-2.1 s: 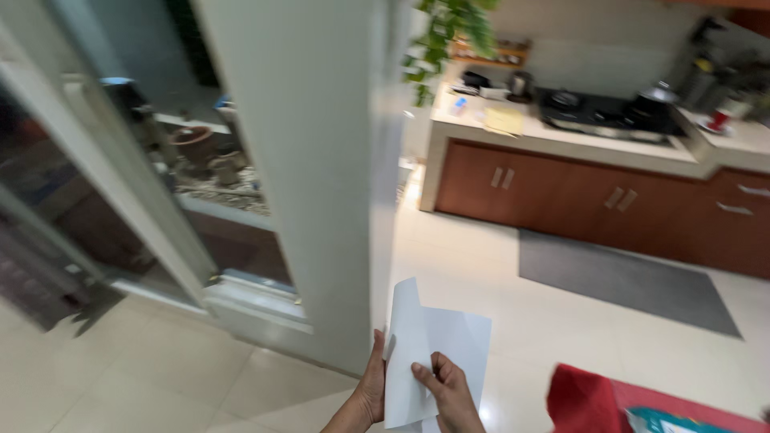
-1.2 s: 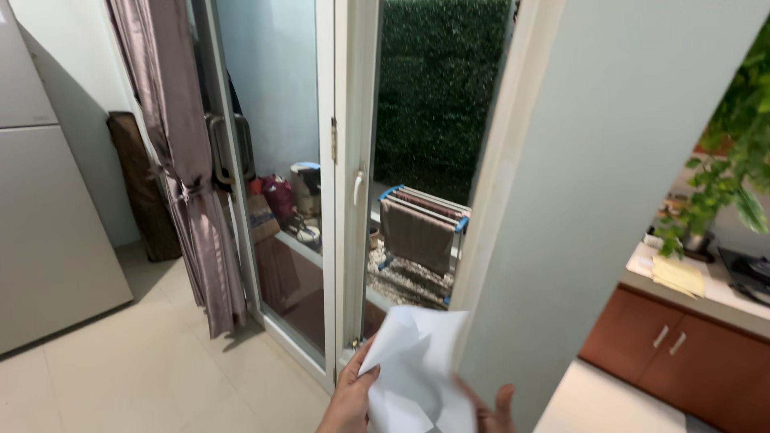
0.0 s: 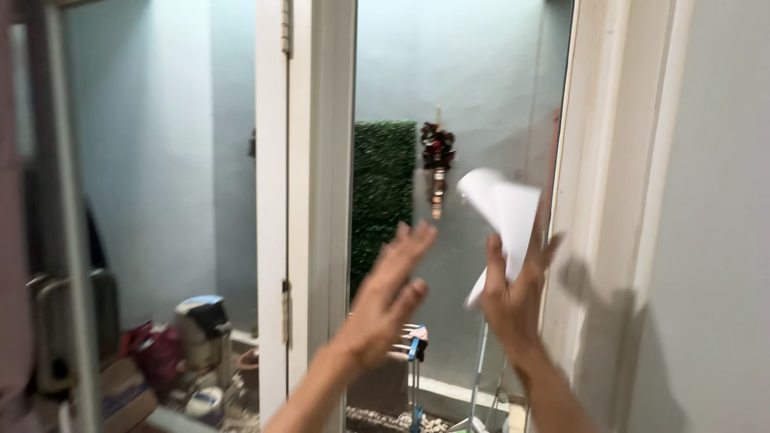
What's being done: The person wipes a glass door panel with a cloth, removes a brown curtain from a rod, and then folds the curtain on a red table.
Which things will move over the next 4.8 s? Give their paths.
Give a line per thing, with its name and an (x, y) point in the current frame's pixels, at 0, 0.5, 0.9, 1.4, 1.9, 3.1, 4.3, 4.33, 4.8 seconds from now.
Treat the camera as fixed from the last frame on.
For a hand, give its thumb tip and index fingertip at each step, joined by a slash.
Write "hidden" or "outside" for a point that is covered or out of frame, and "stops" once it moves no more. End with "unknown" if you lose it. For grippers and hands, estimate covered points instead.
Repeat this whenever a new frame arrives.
white paper sheet: (505, 223) (567, 133) outside outside outside outside outside outside outside
left hand: (415, 284)/(429, 233) (372, 180)/(364, 133) (378, 157)/(360, 95) (373, 124)/(357, 76) (380, 130)/(361, 78) (381, 135)/(364, 79) (389, 131)/(371, 73) stops
right hand: (499, 241)/(514, 215) (520, 151)/(554, 117) outside outside outside outside outside outside outside

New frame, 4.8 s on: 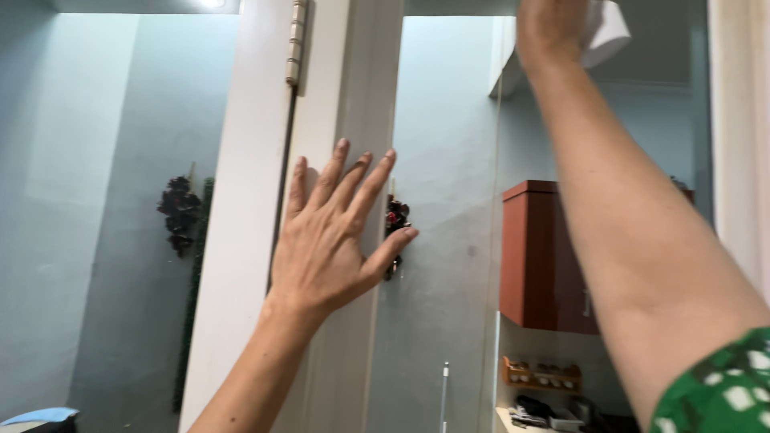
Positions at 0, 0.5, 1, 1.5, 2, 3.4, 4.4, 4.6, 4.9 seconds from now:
white paper sheet: (602, 29) (487, 59) (429, 162) (684, 181) (741, 302) (475, 292) (467, 288) (477, 367) (487, 299)
left hand: (415, 232)/(387, 152) (414, 227)/(389, 151) (419, 240)/(380, 166) (436, 246)/(392, 178) (436, 239)/(391, 188) (424, 233)/(396, 166) (441, 244)/(417, 188) (444, 300)/(428, 241) (436, 342)/(408, 264)
right hand: (551, 2)/(551, 6) (421, 45)/(413, 46) (410, 184)/(403, 173) (640, 159)/(648, 135) (704, 312)/(736, 293) (417, 299)/(409, 274) (432, 301)/(418, 262) (422, 370)/(409, 337) (448, 304)/(444, 288)

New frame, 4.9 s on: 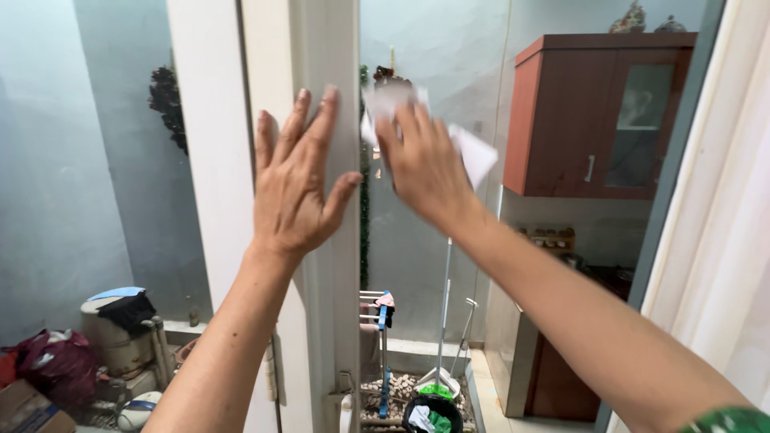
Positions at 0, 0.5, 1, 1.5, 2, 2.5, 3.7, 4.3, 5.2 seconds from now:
white paper sheet: (431, 132) (597, 79) (690, 144) (472, 155) (405, 284) (420, 152) (530, 182) (656, 283) (402, 277)
left hand: (362, 168)/(328, 89) (370, 163)/(353, 104) (376, 155)/(348, 121) (364, 152)/(343, 120) (364, 162)/(350, 111) (367, 166)/(345, 108) (384, 160)/(355, 98) (390, 155)/(359, 96) (383, 170)/(342, 104)
right hand: (391, 142)/(384, 124) (555, 64)/(572, 38) (669, 141)/(719, 112) (441, 162)/(449, 149) (375, 301)/(373, 284) (378, 160)/(380, 151) (501, 192)/(503, 179) (631, 269)/(657, 266) (380, 291)/(382, 281)

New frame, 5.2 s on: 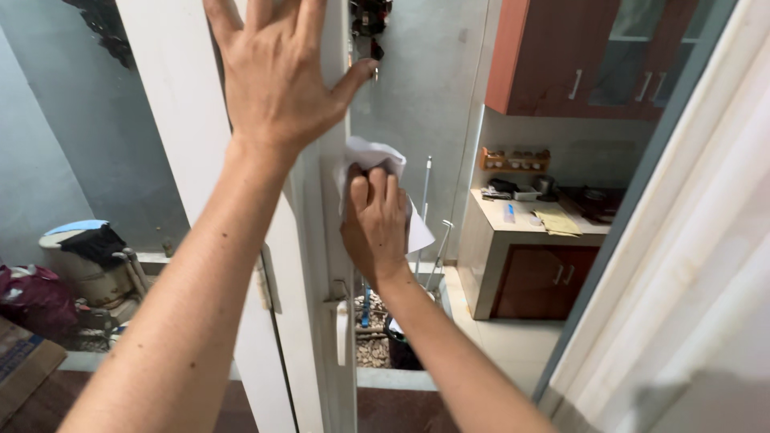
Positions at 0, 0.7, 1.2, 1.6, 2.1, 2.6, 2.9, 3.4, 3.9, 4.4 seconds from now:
white paper sheet: (387, 186) (650, 133) (658, 123) (665, 114) (663, 63) (636, 139) (581, 262) (650, 88) (515, 290) (492, 147)
left hand: (364, 61)/outside (359, 77)/outside (344, 88)/outside (344, 90)/outside (366, 87)/outside (349, 90)/outside (346, 88)/outside (352, 87)/outside (350, 88)/outside (346, 81)/outside
right hand: (365, 202)/(367, 191) (621, 149)/(642, 125) unknown

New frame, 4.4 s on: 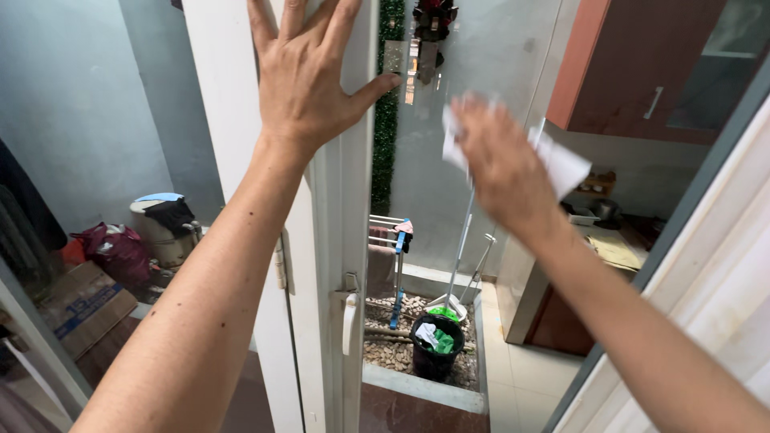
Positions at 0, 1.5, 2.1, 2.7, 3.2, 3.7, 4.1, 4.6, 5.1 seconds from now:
white paper sheet: (523, 150) (438, 196) (421, 305) (429, 332) (511, 328) (508, 303) (515, 258) (585, 358) (606, 304)
right hand: (467, 157)/(458, 122) (401, 186)/(392, 181) (392, 315)/(386, 302) (399, 338)/(391, 327) (480, 326)/(473, 311) (493, 302)/(500, 276) (492, 252)/(484, 234) (567, 350)/(587, 338) (590, 303)/(620, 290)

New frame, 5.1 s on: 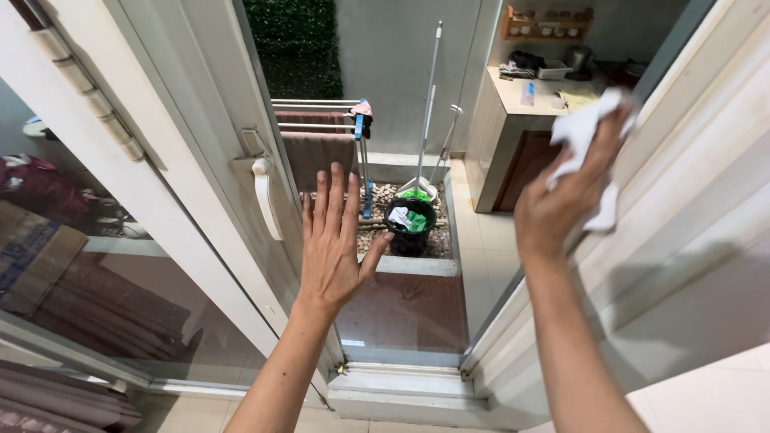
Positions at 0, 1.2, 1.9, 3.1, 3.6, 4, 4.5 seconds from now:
white paper sheet: (587, 150) (612, 178) (567, 160) (544, 172) (465, 109) (390, 248) (389, 149)
left hand: (390, 233)/(351, 176) (372, 254)/(356, 216) (353, 203)/(316, 154) (339, 212)/(311, 163) (342, 216)/(305, 165) (339, 224)/(307, 172) (342, 223)/(311, 171)
right hand: (567, 154)/(607, 129) (595, 131)/(603, 122) (557, 157)/(577, 149) (536, 169)/(556, 155) (411, 95)/(412, 94) (370, 244)/(364, 240) (352, 153)/(334, 137)

